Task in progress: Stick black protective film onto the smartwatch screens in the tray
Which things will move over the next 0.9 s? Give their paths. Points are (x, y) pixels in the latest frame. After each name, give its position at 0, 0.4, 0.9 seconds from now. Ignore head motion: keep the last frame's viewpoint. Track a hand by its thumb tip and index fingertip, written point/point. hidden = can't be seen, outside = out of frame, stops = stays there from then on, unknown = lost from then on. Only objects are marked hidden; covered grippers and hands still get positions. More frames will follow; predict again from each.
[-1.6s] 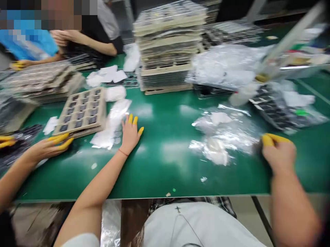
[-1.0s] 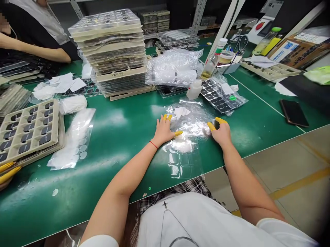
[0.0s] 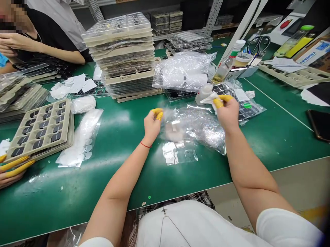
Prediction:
crumpled clear plastic packaging: (190, 128) (202, 132) (196, 130)
small white wiping cloth: (210, 99) (254, 96) (239, 100)
left hand: (161, 113)/(162, 111) (194, 118)/(191, 108) (198, 117)/(190, 98)
right hand: (213, 101)/(214, 99) (259, 96)/(258, 96) (240, 96)/(237, 98)

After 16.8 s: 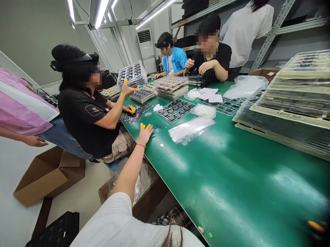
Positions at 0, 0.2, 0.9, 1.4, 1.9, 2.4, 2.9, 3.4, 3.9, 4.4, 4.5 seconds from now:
small white wiping cloth: hidden hidden hidden outside outside outside outside outside (278, 213) (295, 213) (310, 220)
stack of clear smartwatch trays: (132, 74) (132, 74) (144, 122) (182, 144) (272, 162) (279, 160) stops
black square smartwatch: hidden hidden (166, 114) (217, 149) outside outside (263, 213) (264, 214) (267, 227) (274, 223) (270, 223)
left hand: (141, 122)/(145, 122) (124, 117)/(138, 119) (127, 133)/(131, 134) (144, 155)/(150, 155) unknown

